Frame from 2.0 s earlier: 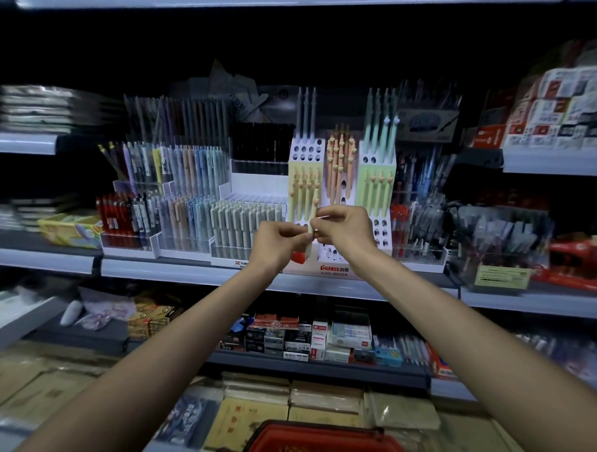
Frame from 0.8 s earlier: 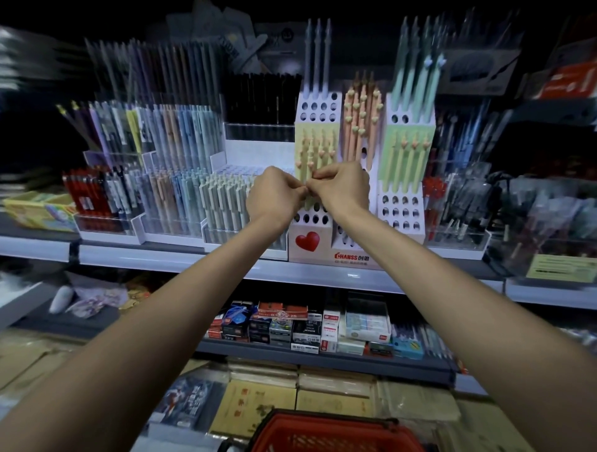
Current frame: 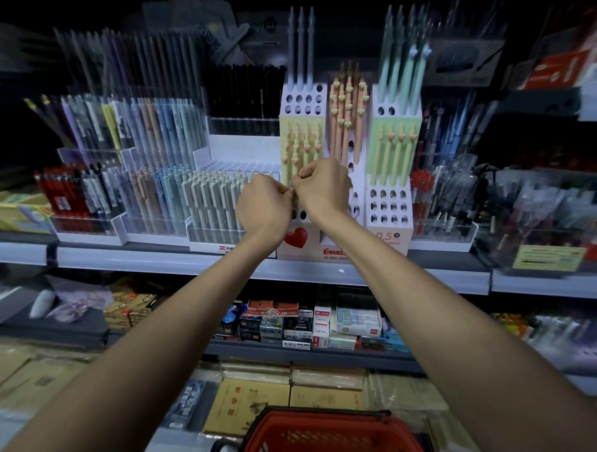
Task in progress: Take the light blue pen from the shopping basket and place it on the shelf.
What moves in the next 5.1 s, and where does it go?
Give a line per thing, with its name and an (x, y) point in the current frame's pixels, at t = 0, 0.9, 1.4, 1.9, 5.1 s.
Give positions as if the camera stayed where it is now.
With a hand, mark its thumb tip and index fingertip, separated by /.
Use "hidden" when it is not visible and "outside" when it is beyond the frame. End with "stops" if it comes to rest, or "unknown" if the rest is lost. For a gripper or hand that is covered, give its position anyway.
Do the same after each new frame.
left hand: (284, 194)/(288, 208) (278, 221)/(275, 223) (295, 290)/(266, 231) (347, 415)/(317, 321) unknown
right hand: (305, 181)/(306, 194) (325, 212)/(325, 202) (346, 284)/(383, 229) (376, 425)/(413, 317) outside

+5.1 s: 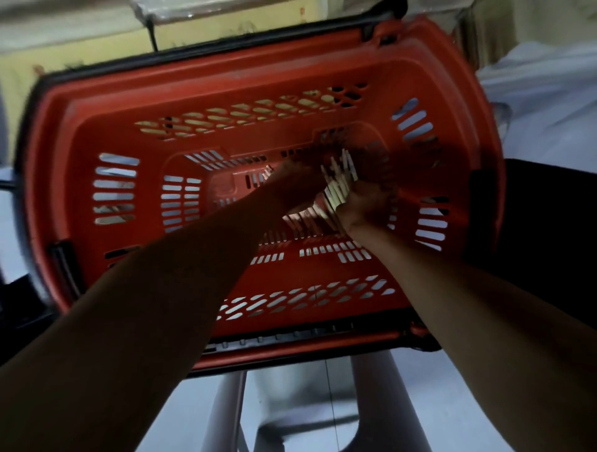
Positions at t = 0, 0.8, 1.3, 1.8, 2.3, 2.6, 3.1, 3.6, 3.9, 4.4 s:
pale yellow-green pen with charm: (341, 182) (343, 221) outside outside outside outside outside hidden hidden hidden
right hand: (352, 203)/(357, 189) (340, 277)/(372, 275) outside outside outside (339, 443)/outside outside unknown

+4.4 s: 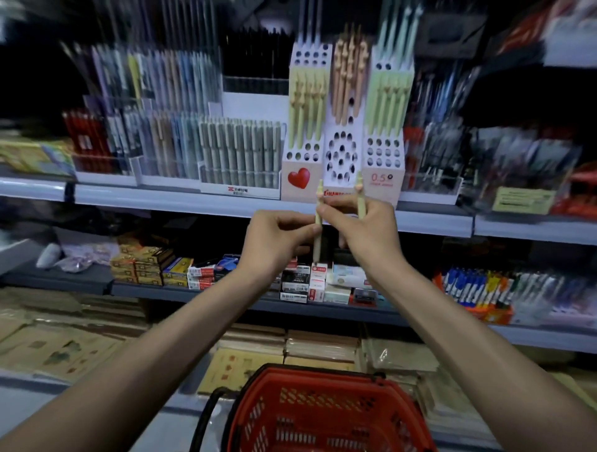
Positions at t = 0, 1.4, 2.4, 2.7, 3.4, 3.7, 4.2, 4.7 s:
pale yellow-green pen with charm: (318, 222) (311, 116) (312, 104) stops
pale yellow-green pen with charm: (361, 202) (327, 106) (346, 121) (353, 127) (334, 141) (322, 122) (318, 120) (318, 123)
left hand: (316, 230)/(319, 225) (311, 128)/(307, 134) (309, 148)/(300, 156) (325, 154)/(321, 164) (332, 145)/(330, 148) (321, 118)/(320, 118) (316, 122)/(316, 127) (315, 123)/(316, 128)
right hand: (321, 209)/(324, 208) (317, 116)/(316, 119) (347, 130)/(356, 129) (352, 138)/(352, 134) (332, 135)/(336, 127) (318, 109)/(326, 100) (315, 120)/(322, 113) (315, 124)/(322, 119)

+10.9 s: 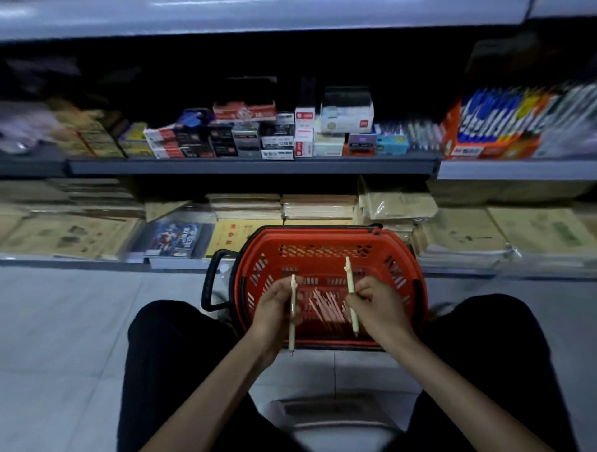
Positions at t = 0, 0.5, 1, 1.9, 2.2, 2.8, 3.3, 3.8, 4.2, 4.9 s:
pale yellow-green pen with charm: (293, 313) (309, 324) (306, 302) (291, 287) (280, 250) (238, 29) outside outside outside outside
pale yellow-green pen with charm: (352, 296) (359, 303) (346, 288) (359, 274) (331, 228) (335, 4) outside outside outside outside
left hand: (291, 285)/(304, 282) (316, 317)/(320, 303) (312, 300)/(315, 293) (290, 281)/(304, 273) (283, 246)/(299, 244) (255, 76)/(258, 68) outside outside outside outside
right hand: (349, 298)/(353, 299) (354, 315)/(358, 312) (345, 300)/(343, 304) (334, 282)/(334, 286) (286, 243)/(289, 233) (261, 50)/(264, 36) outside outside outside outside

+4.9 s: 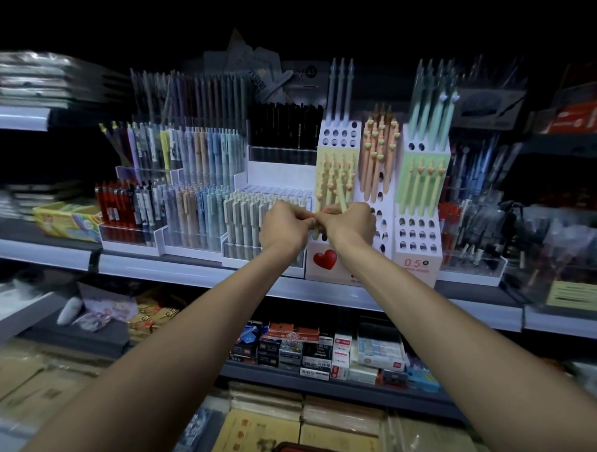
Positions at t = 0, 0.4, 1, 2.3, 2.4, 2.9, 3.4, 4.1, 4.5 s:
pale yellow-green pen with charm: (342, 202) (343, 198) (356, 257) (331, 210) (329, 207) (329, 213) stops
left hand: (312, 218)/(315, 219) (311, 226)/(312, 230) (318, 266)/(326, 269) (327, 214)/(329, 215) (325, 209)/(327, 209) (323, 217)/(325, 219) (323, 212)/(326, 214) (323, 214)/(325, 225) (321, 220)/(322, 222)
right hand: (319, 214)/(324, 215) (320, 222)/(325, 217) (352, 253)/(356, 246) (332, 206)/(335, 196) (328, 200)/(333, 193) (329, 212)/(330, 206) (332, 209)/(331, 212) (336, 216)/(333, 219) (333, 216)/(332, 213)

